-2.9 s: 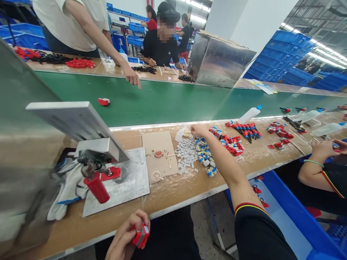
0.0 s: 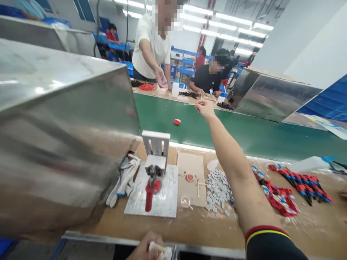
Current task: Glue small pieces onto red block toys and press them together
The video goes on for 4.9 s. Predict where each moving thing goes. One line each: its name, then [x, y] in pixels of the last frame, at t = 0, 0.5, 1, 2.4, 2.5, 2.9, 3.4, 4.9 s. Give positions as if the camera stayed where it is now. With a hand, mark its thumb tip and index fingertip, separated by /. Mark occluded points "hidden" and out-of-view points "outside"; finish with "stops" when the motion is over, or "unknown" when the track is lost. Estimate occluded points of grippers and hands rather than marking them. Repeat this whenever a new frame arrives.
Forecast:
red block toy with gray stripe: hidden hidden [157, 259] outside outside [184, 255] outside [171, 210]
clear bag of cotton swabs: [160, 251] [165, 245] [168, 241] [224, 166] stops
clean cotton swab: [202, 99] [177, 93] hidden hidden hidden hidden hidden hidden
right hand: [194, 105]/[194, 106] [177, 96]/[177, 96] [196, 207]/[186, 194] outside outside outside/[186, 243] outside/[187, 257] [187, 203]/[185, 205]

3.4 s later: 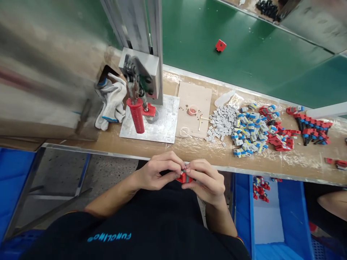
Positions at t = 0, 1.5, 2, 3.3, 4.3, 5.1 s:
red block toy with gray stripe: [183, 176] [168, 137] stops
wooden glue swab: [188, 135] [186, 133] [192, 136] [186, 131] [174, 139] [189, 133]
left hand: [182, 175]/[183, 180] [169, 141]/[170, 132] [173, 146]/[169, 132] [173, 145]/[168, 134] [173, 147]/[169, 136] [173, 144]/[170, 133]
right hand: [182, 186]/[182, 171] [186, 133]/[183, 135] [195, 133]/[198, 134] [192, 128]/[191, 131] [177, 136]/[180, 138] [192, 131]/[193, 133]

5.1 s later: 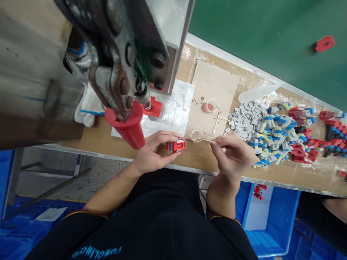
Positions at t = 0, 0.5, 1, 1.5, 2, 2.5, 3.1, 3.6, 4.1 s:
wooden glue swab: [205, 140] [188, 152] [193, 150] [193, 146] [190, 152] [188, 150] [193, 147] [187, 152] [201, 138]
right hand: [211, 140]/[212, 145] [192, 151]/[198, 158] [197, 149]/[202, 156] [198, 146]/[200, 152] [197, 151]/[202, 160] [193, 149]/[197, 157] [198, 147]/[200, 155] [192, 151]/[196, 160] [206, 141]/[205, 144]

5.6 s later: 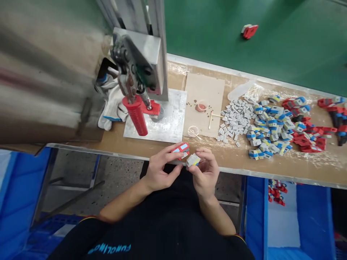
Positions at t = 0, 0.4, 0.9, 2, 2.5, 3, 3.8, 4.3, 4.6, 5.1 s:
red block toy with gray stripe: [181, 151] [178, 154] [170, 168] [130, 154] [123, 150] [122, 150] [127, 150] [135, 140] [141, 133] [145, 118]
gray, blue and yellow toy piece: [193, 160] [185, 162] [172, 179] [122, 159] [115, 155] [115, 156] [120, 158] [135, 150] [145, 145] [147, 127]
assembled red toy with blue and gray end: [152, 108] [152, 108] [152, 108] [152, 108] [153, 131] [161, 159] [322, 121] [262, 61] [275, 69] [275, 69]
left hand: [181, 163]/[185, 155] [183, 168]/[185, 161] [172, 186]/[170, 164] [111, 165]/[118, 147] [108, 159]/[110, 141] [109, 160]/[108, 142] [118, 159]/[113, 136] unknown
right hand: [190, 166]/[195, 156] [178, 164]/[187, 159] [174, 186]/[168, 159] unknown

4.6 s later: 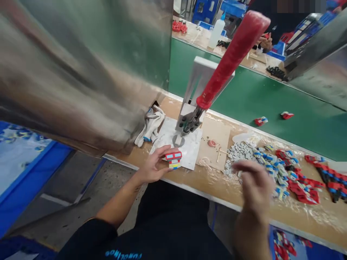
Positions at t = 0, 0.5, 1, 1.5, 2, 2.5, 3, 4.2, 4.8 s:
red block toy with gray stripe: [173, 155] [177, 144] [182, 135] [181, 134] [181, 136] [180, 138] [176, 145] [181, 133] [181, 128]
gray, blue and yellow toy piece: [174, 165] [176, 151] [181, 140] [180, 140] [179, 141] hidden hidden [178, 139] [178, 132]
red-handled press lever: [232, 59] [232, 59] [232, 59] [232, 59] [225, 81] [182, 155] [181, 147] stops
left hand: [171, 168]/[172, 146] [171, 153]/[175, 147] [174, 142]/[181, 133] [179, 141]/[179, 131] [178, 142]/[179, 133] [179, 144]/[180, 135] [177, 140]/[173, 139] [182, 133]/[173, 132] [180, 136]/[174, 130]
right hand: [237, 160]/[238, 153] [174, 155]/[180, 145] [180, 141]/[185, 134] [191, 141]/[198, 130] unknown

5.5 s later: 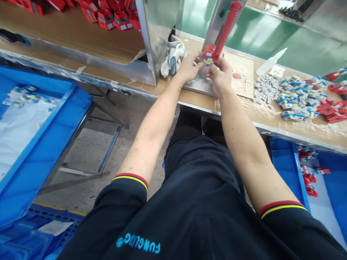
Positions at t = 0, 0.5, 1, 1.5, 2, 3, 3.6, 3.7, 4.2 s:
red block toy with gray stripe: [210, 53] [215, 52] [217, 53] [220, 52] [219, 53] [205, 58] [203, 59] [202, 59] [197, 63]
gray, blue and yellow toy piece: [208, 62] [213, 62] [215, 61] [215, 61] [214, 62] hidden [207, 65] [206, 66] [201, 70]
left hand: [204, 68]/[207, 58] [206, 66]/[210, 63] [207, 64]/[212, 60] [208, 64]/[215, 59] [206, 66]/[213, 60] [205, 67]/[209, 64] [208, 65]/[199, 67] [206, 66]/[197, 68] [205, 68]/[196, 71]
right hand: [209, 60]/[209, 58] [208, 62]/[210, 60] [210, 62]/[212, 62] [212, 65]/[217, 56] [210, 63]/[215, 56] [204, 71]/[211, 59] [198, 77]/[209, 62] [198, 77]/[211, 60] [210, 77]/[231, 53]

